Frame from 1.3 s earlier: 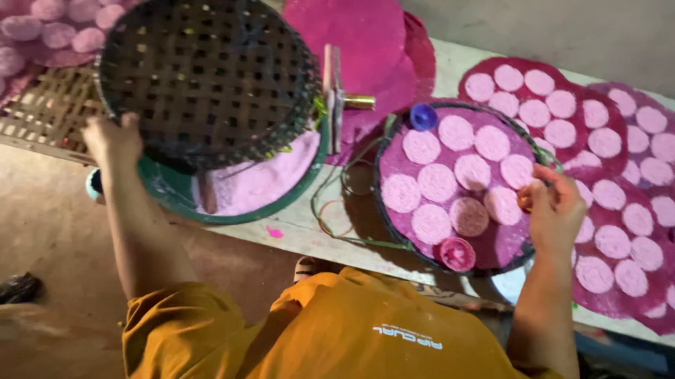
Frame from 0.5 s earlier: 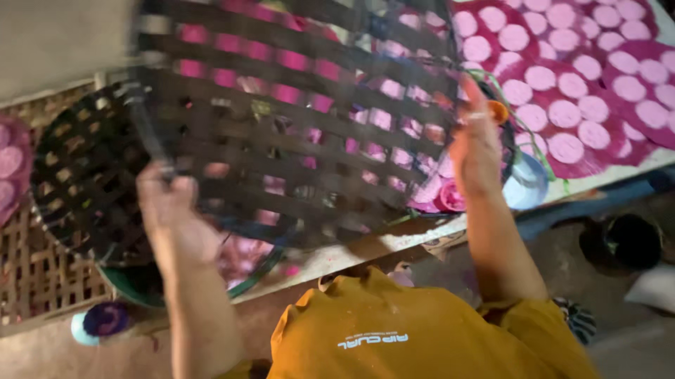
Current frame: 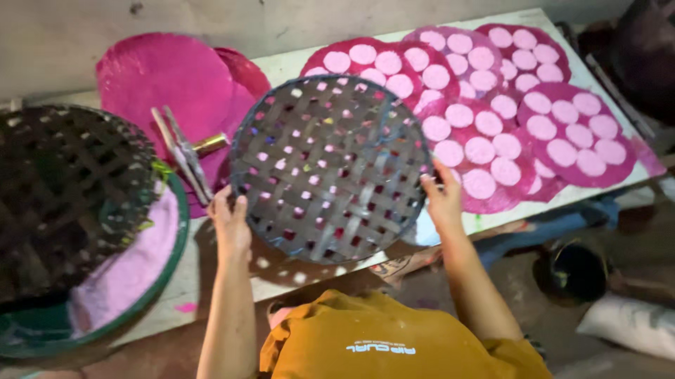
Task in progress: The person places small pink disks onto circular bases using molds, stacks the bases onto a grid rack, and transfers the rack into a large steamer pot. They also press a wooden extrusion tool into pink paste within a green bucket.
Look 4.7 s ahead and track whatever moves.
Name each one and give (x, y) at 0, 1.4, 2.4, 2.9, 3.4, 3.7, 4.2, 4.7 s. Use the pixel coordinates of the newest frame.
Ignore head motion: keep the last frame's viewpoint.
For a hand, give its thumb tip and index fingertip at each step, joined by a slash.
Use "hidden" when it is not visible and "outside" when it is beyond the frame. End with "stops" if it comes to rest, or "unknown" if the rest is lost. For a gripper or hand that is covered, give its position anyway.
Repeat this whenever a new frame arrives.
translucent pink mat with disks: (475, 151) (475, 151) (458, 162) (591, 58) (483, 68) (366, 147) (343, 151) (326, 169)
left hand: (242, 200)/(230, 187) (422, 166)/(423, 151) (405, 140)/(397, 134) (511, 37)/(520, 19) (360, 73)/(353, 47) (288, 170)/(283, 144) (263, 183)/(252, 164) (24, 373)/outside
right hand: (422, 179)/(428, 162) (527, 156)/(528, 148) (525, 132)/(525, 131) unknown

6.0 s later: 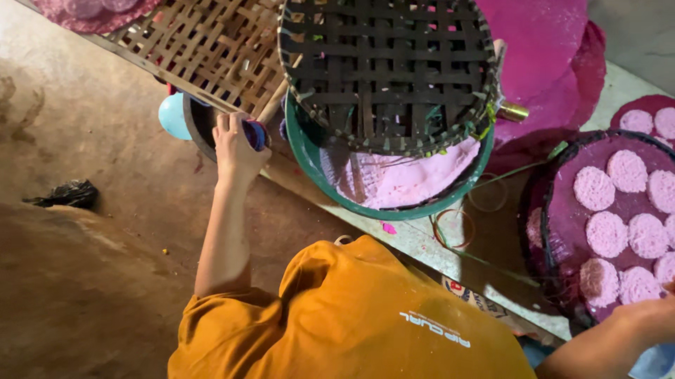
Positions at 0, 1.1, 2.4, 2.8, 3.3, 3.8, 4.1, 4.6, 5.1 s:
black woven tray with striped rim: (387, 63) (387, 63) (387, 63) (387, 63) (375, 52) (535, 48) outside (668, 241) (619, 236)
navy plastic cup: hidden (555, 262) (654, 165) (650, 151) (650, 151) hidden hidden hidden hidden
dark purple plastic cup: (253, 135) (599, 280) outside outside outside outside outside hidden hidden
left hand: (267, 151)/(246, 117) (561, 289)/(640, 230) outside (505, 101)/(517, 77) (292, 83)/(294, 65) (393, 56)/(398, 12) (555, 108)/(581, 84) (596, 137)/(607, 118) (526, 223)/(517, 194)
right hand: (651, 298)/(654, 297) (600, 269)/(606, 259) outside outside (469, 71)/(473, 67) outside outside outside outside

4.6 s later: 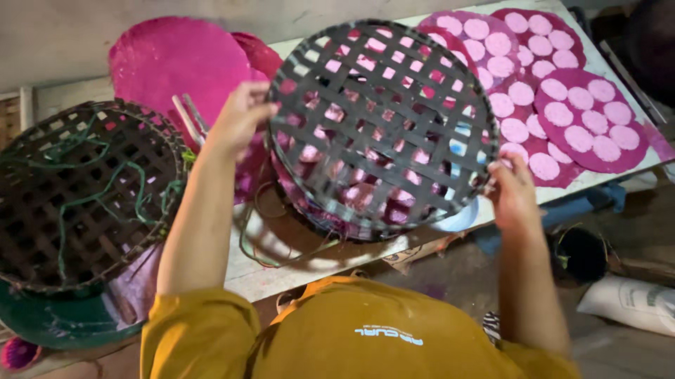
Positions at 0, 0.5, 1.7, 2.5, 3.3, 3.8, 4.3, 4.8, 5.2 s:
black woven tray with striped rim: (382, 126) (370, 143) (381, 140) stops
crimson mat with ten pink disks: (441, 44) (441, 44) (441, 44) (441, 44) (441, 44) (472, 4) (463, 20) outside outside
left hand: (273, 107)/(272, 87) (297, 198)/(282, 181) (256, 209)/(234, 189) (432, 49)/(426, 32) (342, 81)/(332, 84) (342, 84)/(338, 94) (341, 85)/(337, 92) (427, 1)/(423, 4) outside
right hand: (492, 164)/(495, 153) (464, 105)/(455, 95) (507, 140)/(506, 131) (489, 43)/(483, 43) (467, 56)/(469, 56) (462, 57)/(463, 57) (462, 50)/(466, 49) outside outside

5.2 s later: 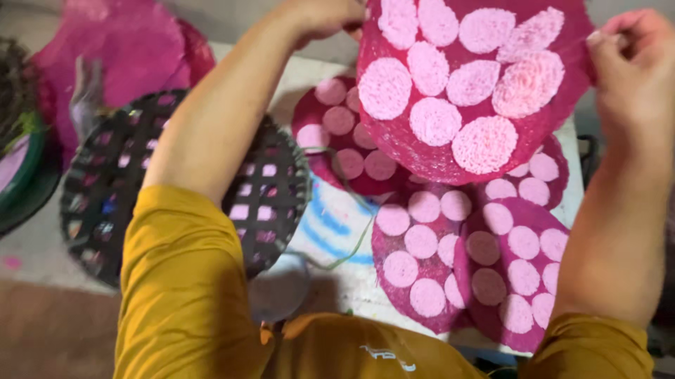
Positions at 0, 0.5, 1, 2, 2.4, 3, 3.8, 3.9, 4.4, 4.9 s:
crimson mat with ten pink disks: (469, 82) (260, 151) (192, 185) stops
magenta-purple plastic cup: hidden hidden outside outside outside outside (190, 250) (191, 257) (285, 189) (284, 152)
brown plastic cup: hidden hidden hidden hidden hidden hidden (89, 144) (120, 132) (142, 139) (142, 134)
left hand: (367, 18)/(374, 23) (151, 139)/(151, 134) (114, 184)/(121, 155) outside outside outside (109, 168)/(57, 98) (133, 152)/(97, 88) (148, 154)/(133, 101) outside
right hand: (589, 38)/(596, 42) (349, 103)/(352, 110) (376, 170)/(382, 162) (387, 180)/(391, 178) unknown

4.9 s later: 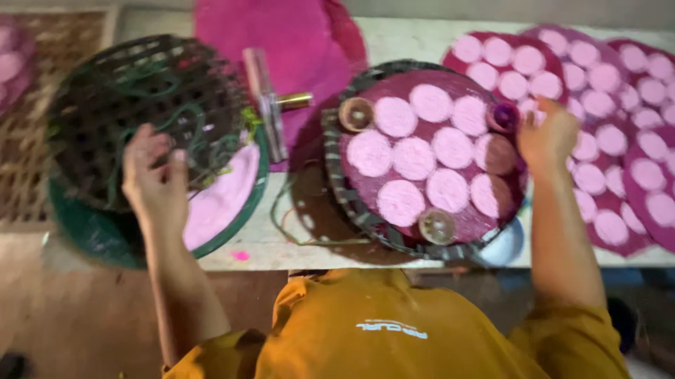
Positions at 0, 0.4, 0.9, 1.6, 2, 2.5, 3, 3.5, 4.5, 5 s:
woven tray with green string: (146, 121) (161, 123) (150, 112) (417, 144) (407, 150) (431, 159) stops
crimson mat with nine pink disks: (506, 72) (506, 72) (506, 72) (506, 72) (506, 72) (506, 72) (506, 72) (524, 94) (672, 37) outside
left hand: (179, 157)/(153, 134) (91, 179)/(75, 179) (63, 161)/(43, 150) (322, 152)/(315, 125) (312, 158)/(305, 134) (381, 174)/(376, 143) (640, 52)/(647, 28) (490, 54)/(470, 52) (567, 15)/(559, 11) (599, 29)/(581, 36)
right hand: (525, 110)/(531, 98) (277, 106)/(273, 93) (244, 76)/(254, 68) (512, 170)/(516, 161) (498, 169)/(501, 159) (585, 129)/(583, 121) (586, 71)/(584, 69) (591, 73)/(590, 71) unknown

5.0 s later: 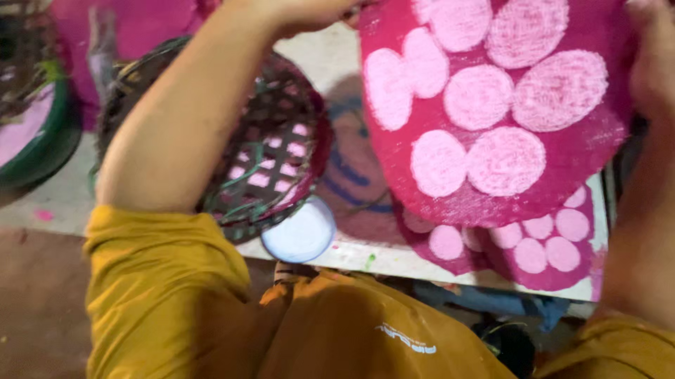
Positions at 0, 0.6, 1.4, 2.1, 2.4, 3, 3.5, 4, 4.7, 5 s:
crimson mat with nine pink disks: (485, 97) (261, 130) (218, 159) stops
blue-violet plastic cup: hidden hidden hidden hidden hidden outside (116, 161) (119, 160) stops
blue-violet plastic cup: hidden hidden hidden hidden hidden outside (20, 171) (219, 136) (282, 239) (269, 238)
blue-violet plastic cup: hidden hidden hidden hidden hidden hidden hidden (163, 132) (233, 93) (206, 86)
left hand: (357, 5)/(354, 13) (142, 109)/(140, 87) (57, 221)/(45, 217) outside outside outside (38, 203)/(18, 137) (182, 157)/(173, 91) (243, 98)/(248, 66) (172, 111)/(173, 76)
right hand: outside (329, 54)/(333, 50) (373, 146)/(374, 140) unknown

